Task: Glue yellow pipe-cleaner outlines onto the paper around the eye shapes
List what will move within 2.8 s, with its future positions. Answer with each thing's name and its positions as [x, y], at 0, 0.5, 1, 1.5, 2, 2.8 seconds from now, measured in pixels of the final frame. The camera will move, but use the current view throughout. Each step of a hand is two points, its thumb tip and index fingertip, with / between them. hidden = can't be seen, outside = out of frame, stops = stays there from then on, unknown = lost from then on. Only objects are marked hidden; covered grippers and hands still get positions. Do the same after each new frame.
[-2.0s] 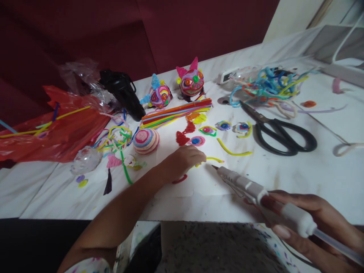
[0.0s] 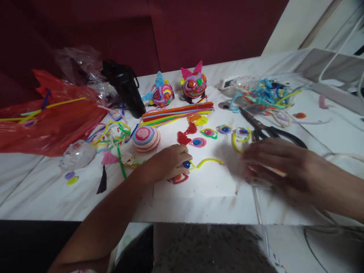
yellow pipe cleaner piece: [210, 159] [197, 165] [196, 166] [196, 168] [197, 167] [205, 163]
left hand: [189, 170]/[191, 164] [189, 173]/[192, 164] [191, 174]/[193, 165] [193, 170]/[195, 169] [193, 169]/[193, 171] [194, 169]/[193, 172]
right hand: [256, 167]/[239, 165] [200, 162]/[200, 166] [198, 163]/[200, 169] [200, 162]/[201, 170] [200, 162]/[199, 169] [215, 164]/[211, 171]

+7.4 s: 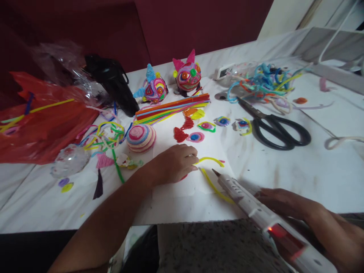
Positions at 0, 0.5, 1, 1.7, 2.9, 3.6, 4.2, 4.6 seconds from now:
white hot glue gun: hidden hidden [281, 220] [267, 204] [256, 197] [265, 205] [279, 194] [291, 185]
yellow pipe cleaner piece: [210, 159] [216, 159] stops
left hand: [198, 167]/[197, 165] [210, 156]/[210, 160] [212, 156]/[209, 160] [210, 154]/[207, 160] stops

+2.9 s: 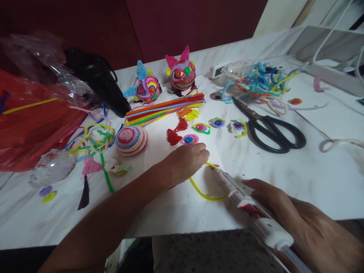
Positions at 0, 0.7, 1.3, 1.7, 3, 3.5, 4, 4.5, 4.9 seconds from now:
white hot glue gun: [251, 208] [259, 216] [274, 203] [286, 193] [247, 157] stops
left hand: [201, 157]/[199, 164] [201, 157]/[200, 164] [201, 157]/[199, 164] [202, 158]/[200, 165] [202, 161]/[199, 166] [202, 162]/[197, 169] [199, 166]/[195, 174] [191, 154]/[194, 157] [176, 176]/[179, 156]
right hand: [269, 230]/[242, 186] [285, 248]/[251, 197] unknown

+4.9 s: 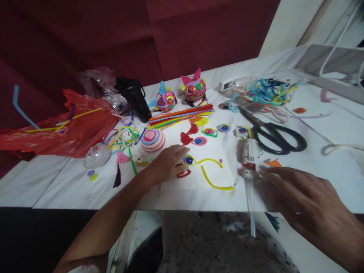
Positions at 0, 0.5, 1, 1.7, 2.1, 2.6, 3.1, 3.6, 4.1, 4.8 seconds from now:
yellow pipe cleaner piece: [214, 186] [214, 186] [208, 180] [242, 166] [267, 156] [221, 174] [222, 175] [223, 175] [224, 176] [227, 177]
left hand: [187, 166]/[191, 151] [180, 187]/[175, 167] [181, 194]/[179, 180] [187, 199]/[190, 185] [197, 179]/[198, 173] [210, 189]/[212, 188] [221, 203]/[221, 191] [225, 215]/[222, 181] stops
right hand: [276, 193]/[259, 173] [239, 200]/[227, 190] [218, 192]/[210, 189] unknown

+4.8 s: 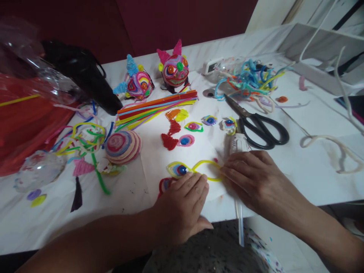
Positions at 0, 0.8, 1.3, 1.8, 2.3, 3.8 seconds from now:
yellow pipe cleaner piece: [213, 180] [213, 178] [215, 176] [212, 176] [208, 177] [218, 170]
left hand: [214, 227]/[209, 188] [213, 229]/[209, 187] [215, 230]/[213, 188] [231, 240]/[222, 186] [231, 232]/[222, 185] [231, 232]/[224, 185]
right hand: [226, 177]/[221, 175] [225, 167]/[223, 175] [219, 163]/[221, 171] [222, 163]/[221, 171] [220, 163]/[218, 170] [269, 196]/[253, 177]

